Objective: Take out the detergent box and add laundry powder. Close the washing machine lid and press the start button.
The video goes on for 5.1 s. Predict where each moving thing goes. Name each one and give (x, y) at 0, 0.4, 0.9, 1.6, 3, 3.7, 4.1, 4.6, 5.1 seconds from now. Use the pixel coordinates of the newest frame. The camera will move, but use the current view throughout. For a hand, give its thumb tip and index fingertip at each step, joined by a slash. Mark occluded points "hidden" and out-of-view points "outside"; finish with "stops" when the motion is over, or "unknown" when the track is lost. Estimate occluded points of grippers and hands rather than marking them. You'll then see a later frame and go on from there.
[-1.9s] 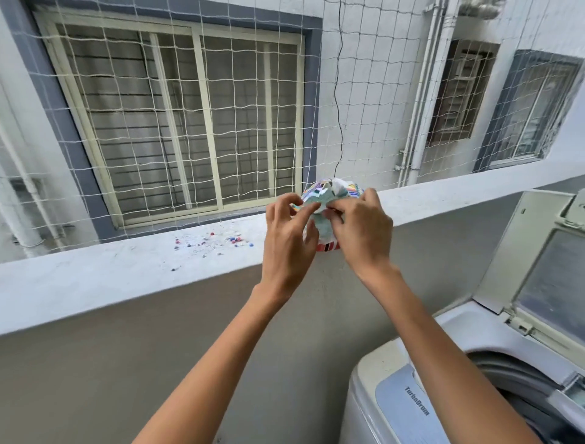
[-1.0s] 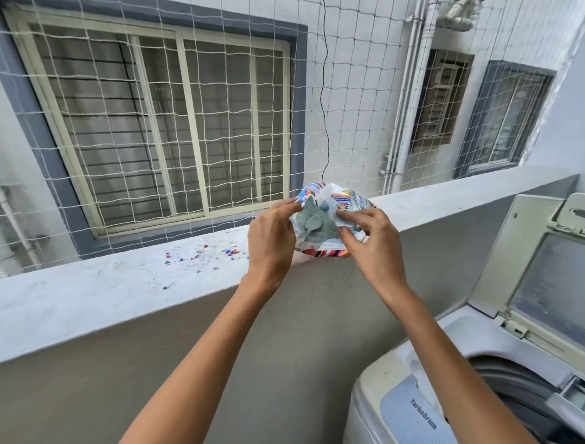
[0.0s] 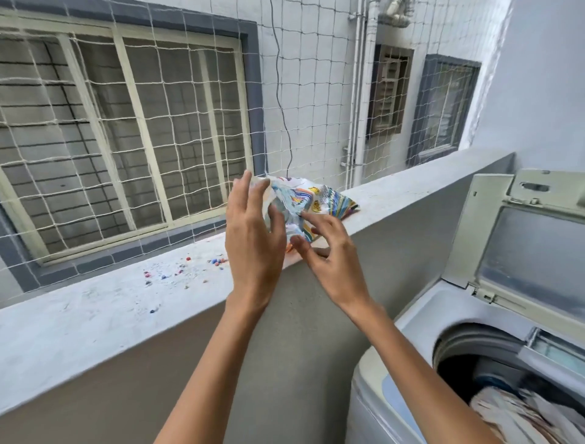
colorful laundry powder bag: (306, 209) (277, 216) (277, 216) hidden hidden hidden hidden hidden hidden
white detergent drawer: (556, 356) (556, 356) (556, 356) outside (573, 348) (574, 356) stops
washing machine lid with window: (528, 252) (528, 252) (528, 252) (528, 252) (528, 252) (528, 252) (528, 252) (528, 252) outside
left hand: (270, 201)/(264, 179) (384, 252)/(393, 228) (512, 353)/(521, 325) (531, 407)/(532, 364) (524, 361)/(547, 332) (568, 361)/(578, 325) outside outside outside
right hand: (293, 235)/(298, 210) (397, 277)/(395, 258) (555, 364)/(540, 339) outside (577, 392)/outside (581, 358)/outside outside outside outside

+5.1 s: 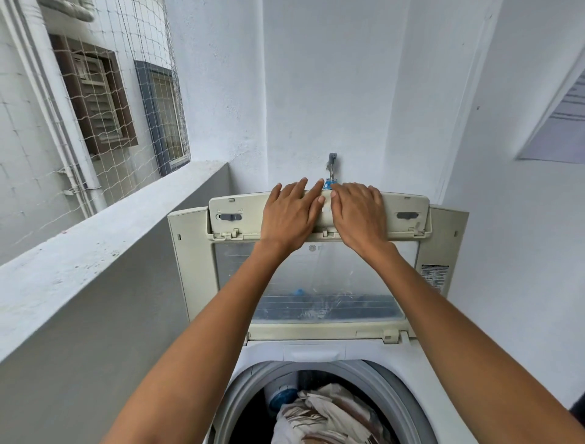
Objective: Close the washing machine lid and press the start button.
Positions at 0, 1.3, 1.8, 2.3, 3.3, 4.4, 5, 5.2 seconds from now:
washing machine lid with window: (315, 268) (334, 336) (330, 394) (324, 409) (328, 415) (321, 418) stops
left hand: (320, 197)/(319, 182) (367, 368)/(344, 337) outside outside outside outside outside outside
right hand: (336, 190)/(334, 189) (361, 354)/(344, 330) outside outside outside outside outside outside

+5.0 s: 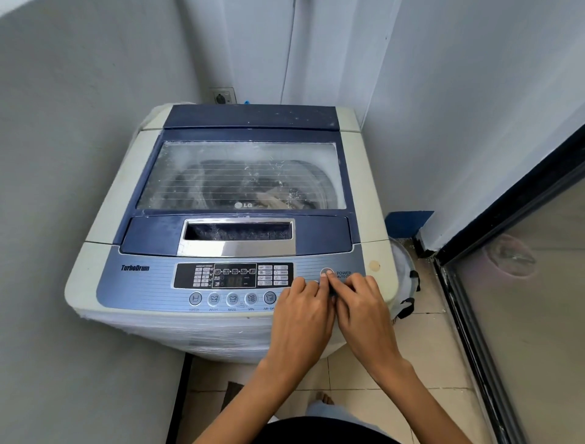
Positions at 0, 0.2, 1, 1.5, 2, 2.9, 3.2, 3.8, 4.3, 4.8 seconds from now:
left hand: (330, 293)/(321, 278) (330, 292)/(321, 278) (320, 292)/(319, 275) (227, 251)/(252, 257) (201, 229)/(228, 247) (198, 232)/(228, 247) (199, 232)/(230, 247) stops
right hand: (337, 288)/(330, 270) (337, 288)/(330, 269) (332, 288)/(327, 269) (264, 255)/(249, 263) (244, 234)/(227, 257) (252, 236)/(230, 253) (253, 235)/(233, 252) (254, 236)/(231, 250) (254, 236)/(232, 250) (245, 241)/(232, 252)

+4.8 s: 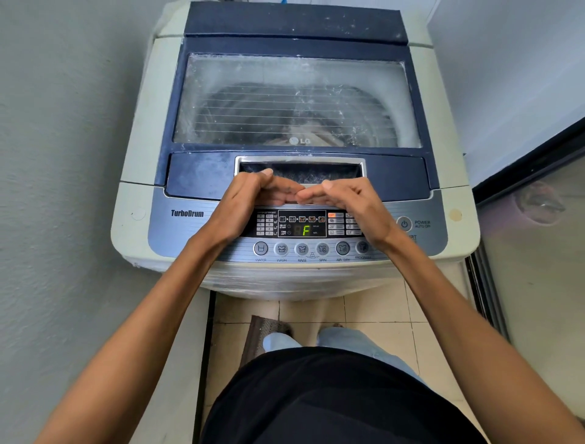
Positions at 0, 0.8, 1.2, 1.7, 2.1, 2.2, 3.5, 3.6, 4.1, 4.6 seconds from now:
left hand: (268, 171)/(304, 188) (388, 233)/(387, 210) (394, 263)/(384, 239) (390, 266)/(378, 241) (388, 263)/(380, 242) (389, 263)/(380, 240) (283, 168)/(317, 191) (285, 164)/(316, 190) (289, 172)/(317, 186) (290, 171)/(317, 185)
right hand: (321, 184)/(300, 196) (410, 225)/(395, 211) (418, 258)/(403, 233) (415, 267)/(401, 236) (412, 264)/(399, 236) (411, 263)/(399, 236) (337, 187)/(308, 206) (333, 183)/(306, 202) (328, 188)/(304, 198) (329, 185)/(305, 197)

